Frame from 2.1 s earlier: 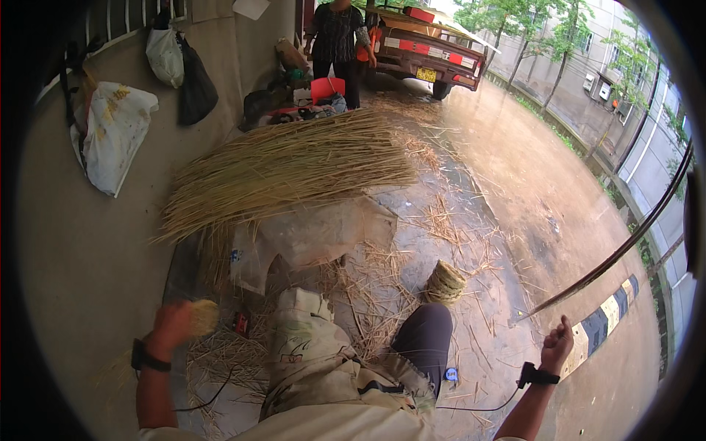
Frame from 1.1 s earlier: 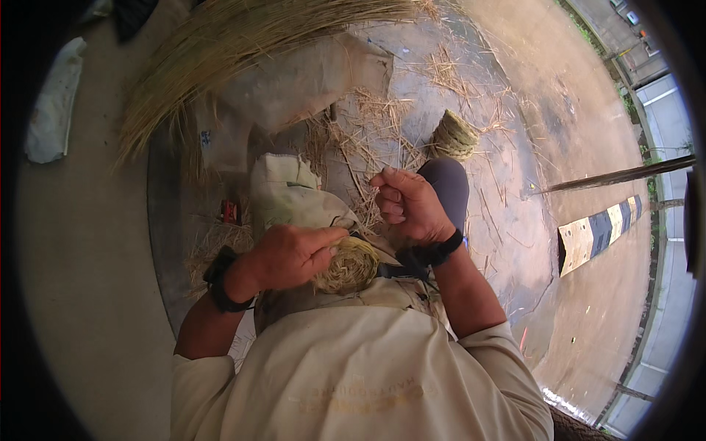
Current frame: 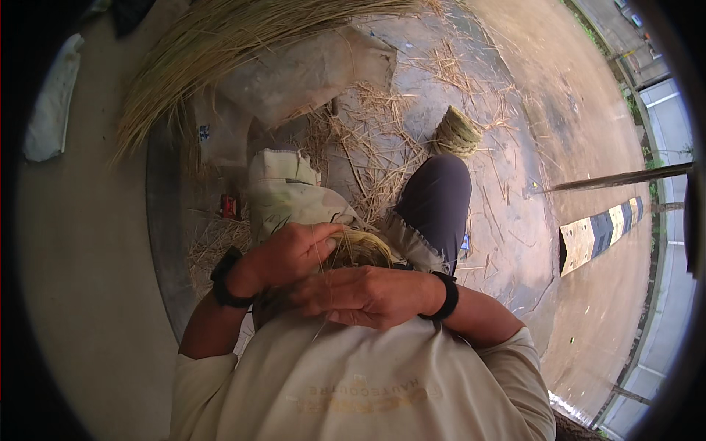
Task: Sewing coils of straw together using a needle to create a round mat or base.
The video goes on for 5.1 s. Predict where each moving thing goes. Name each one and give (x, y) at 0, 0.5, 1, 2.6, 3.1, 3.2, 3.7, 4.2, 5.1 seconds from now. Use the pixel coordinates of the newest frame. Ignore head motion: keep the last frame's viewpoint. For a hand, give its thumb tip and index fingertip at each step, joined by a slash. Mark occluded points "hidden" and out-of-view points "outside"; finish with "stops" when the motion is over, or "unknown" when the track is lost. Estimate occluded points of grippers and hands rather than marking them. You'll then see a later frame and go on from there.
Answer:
round coiled straw base: (357, 254) (295, 201) (325, 217) (350, 253) (193, 207) (166, 217) (339, 261) (345, 260) (362, 266)
metal sewing needle with thread: (318, 333) (326, 275) (333, 224) (353, 203) (345, 204) (343, 204) (335, 205) (361, 234) (358, 225)
left hand: (336, 248)/(339, 232) (272, 195)/(267, 200) (303, 213)/(297, 212) (349, 259)/(339, 254) (178, 211)/(171, 210) (154, 217)/(148, 218) (317, 255)/(325, 226) (331, 251)/(347, 222) (342, 252)/(346, 236)
right hand: (330, 323)/(308, 315) (551, 208)/(542, 197) (354, 250)/(349, 241) (360, 204)/(353, 198) (591, 204)/(587, 188) (603, 222)/(600, 209) (354, 228)/(341, 206) (392, 182)/(368, 199) (394, 169)/(382, 176)

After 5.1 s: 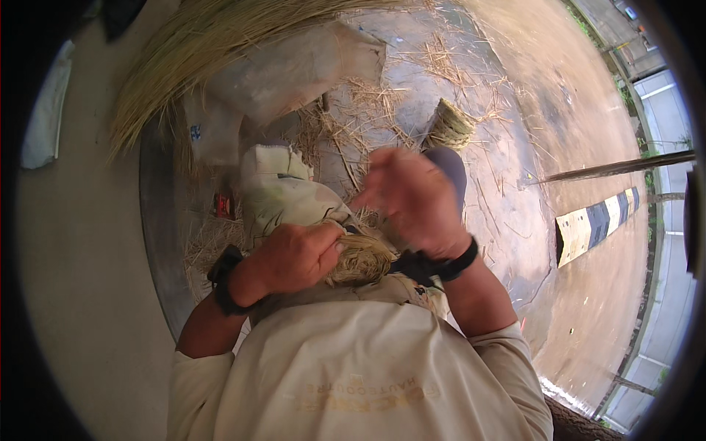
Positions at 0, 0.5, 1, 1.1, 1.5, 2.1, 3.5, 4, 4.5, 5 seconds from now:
round coiled straw base: (359, 260) (352, 240) (321, 202) (318, 207) (200, 209) (294, 215) (316, 224) (337, 251) (204, 222) (317, 254)
metal sewing needle with thread: (354, 218) (387, 205) (415, 193) (340, 212) (325, 217) (301, 224) (294, 199) (328, 211) (354, 215) (375, 218)
left hand: (338, 247)/(343, 230) (331, 235)/(325, 230) (294, 193)/(289, 195) (288, 196)/(285, 196) (185, 204)/(179, 208) (269, 212)/(268, 207) (307, 231)/(299, 223) (335, 258)/(332, 245) (188, 221)/(183, 215) (294, 243)/(306, 211)
right hand: (392, 161)/(379, 168) (349, 309)/(327, 292) (434, 231)/(423, 217) (392, 239)/(379, 226) (564, 204)/(562, 190) (323, 247)/(319, 240) (333, 232)/(338, 230) (340, 198)/(332, 196) (528, 194)/(526, 197) (402, 203)/(392, 176)

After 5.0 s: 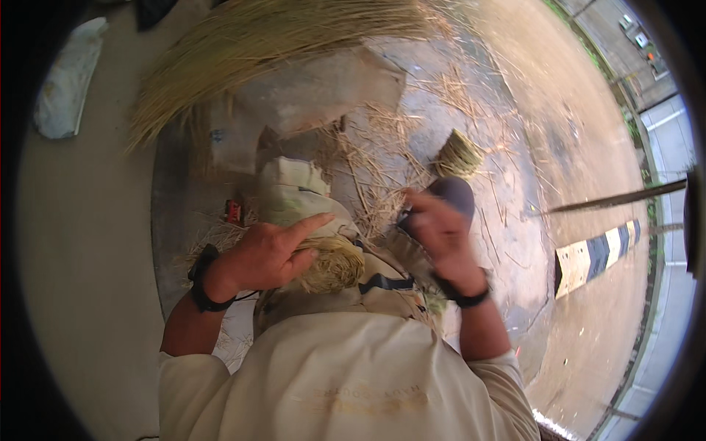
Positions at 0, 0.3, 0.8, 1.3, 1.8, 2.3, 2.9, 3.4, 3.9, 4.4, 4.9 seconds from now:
round coiled straw base: (332, 265) (352, 270) (356, 269) (373, 274) (376, 264) (341, 224) (360, 234) (370, 232) (362, 236) (366, 262) (198, 203)
metal sewing needle with thread: (387, 237) (396, 240) (371, 232) (354, 278) (333, 334) (346, 290) (360, 243) (353, 228) (346, 212) (359, 236) (384, 233)
left hand: (311, 252)/(326, 224) (332, 254)/(356, 233) (342, 258)/(360, 239) (351, 260)/(355, 250) (358, 255)/(365, 242) (323, 213)/(318, 212) (338, 226)/(333, 220) (347, 236)/(342, 228) (348, 246)/(344, 237) (359, 267)/(354, 257) (186, 203)/(179, 202)
right hand: (414, 224)/(408, 199) (397, 262)/(390, 263) (382, 212)/(372, 228) (401, 250)/(391, 251) (348, 323)/(330, 310) (541, 234)/(535, 222) (375, 269)/(370, 260) (367, 248)/(364, 250) (377, 247)/(379, 247) (368, 227)/(362, 218) (583, 240)/(587, 223)

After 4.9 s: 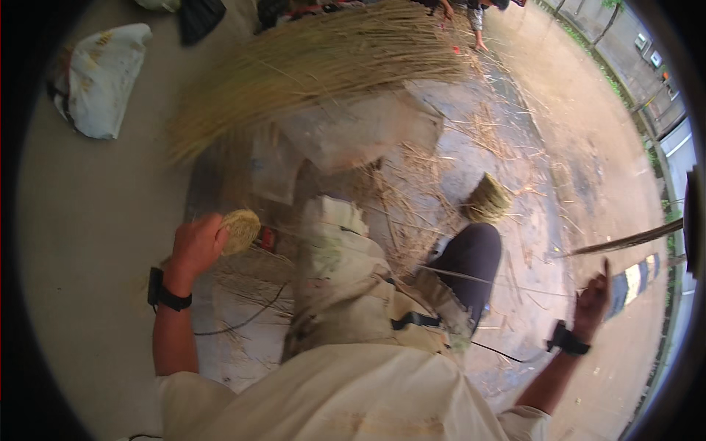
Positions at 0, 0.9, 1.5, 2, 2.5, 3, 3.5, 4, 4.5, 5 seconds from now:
round coiled straw base: (237, 232) (397, 306) (398, 308) (409, 309) (406, 296) (354, 242) (383, 268) (389, 263) (404, 268) (398, 291)
metal sewing needle with thread: (416, 275) (446, 271) (404, 266) (451, 257) (367, 360) (378, 319) (388, 281) (386, 279) hidden hidden
left hand: (226, 231)/(218, 229) (388, 297)/(404, 275) (382, 291)/(394, 275) (397, 295)/(398, 286) (393, 289)/(392, 280) (337, 234)/(331, 234) (366, 262)/(365, 252) (372, 271)/(368, 259) (373, 274)/(373, 263) (386, 297)/(381, 294)
right hand: (600, 277)/(604, 260) (446, 296)/(436, 297) (409, 293)/(415, 291) (469, 232)/(453, 237) (388, 349)/(373, 338) (587, 295)/(583, 285) (400, 302)/(397, 295) (394, 292)/(392, 294) (389, 294)/(384, 298) (398, 261)/(399, 261)

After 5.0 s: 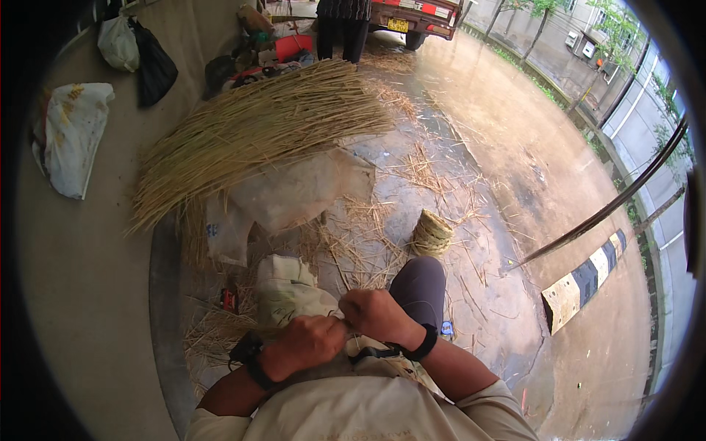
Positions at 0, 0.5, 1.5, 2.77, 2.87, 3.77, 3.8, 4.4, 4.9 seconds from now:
round coiled straw base: (351, 330) (314, 314) (338, 342) (364, 319) (370, 316) (378, 321) stops
metal sewing needle with thread: hidden hidden (366, 320) (360, 281) (365, 280) (370, 287) stops
small bunch of straw stalks: hidden hidden hidden hidden hidden hidden hidden (325, 140) (318, 158)
left hand: (341, 336)/(335, 334) (300, 320)/(296, 315) (326, 334)/(317, 328) (297, 161)/(294, 151) (310, 140)/(306, 131) (312, 116)/(311, 105) (314, 115)/(312, 103) (325, 143)/(319, 138) (315, 164)/(315, 158)
right hand: (345, 303)/(346, 303) (448, 280)/(434, 278) (376, 338)/(368, 335) (366, 299)/(371, 303) (371, 296)/(374, 302) (380, 299)/(378, 307) stops

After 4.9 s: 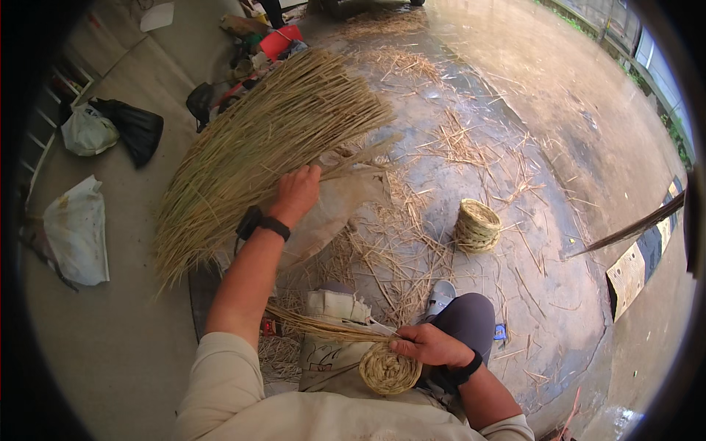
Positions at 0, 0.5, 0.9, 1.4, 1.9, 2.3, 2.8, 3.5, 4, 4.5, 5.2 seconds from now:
round coiled straw base: (390, 367) (387, 366) (386, 366) (386, 365) (386, 364) (386, 359) (408, 368) (405, 383) (394, 393) (382, 392) (375, 399)
metal sewing needle with thread: (386, 329) (382, 328) (380, 327) (380, 327) (380, 326) hidden hidden hidden hidden hidden (360, 360)
small bunch of straw stalks: (316, 174) (298, 188) (287, 180) (283, 181) (267, 180) (212, 193) (286, 379) (353, 384) (348, 387) (297, 373) (322, 390)
left hand: (314, 182)/(313, 175) (302, 194)/(299, 181) (295, 186)/(291, 175) (292, 189)/(287, 176) (277, 184)/(274, 173) (218, 182)/(213, 165) (289, 393)/(271, 372) (375, 394)/(373, 370) (376, 386)/(370, 381) (326, 370)/(314, 366) (361, 396)/(356, 375)
right hand: (391, 345)/(396, 346) (387, 345)/(390, 346) (386, 346)/(390, 346) (386, 345)/(394, 347) (386, 345)/(394, 346) (386, 338)/(394, 341) (397, 352)/(405, 346) (415, 378)/(425, 367) (397, 387)/(405, 378) (399, 374)/(402, 370) (364, 376)/(370, 367)

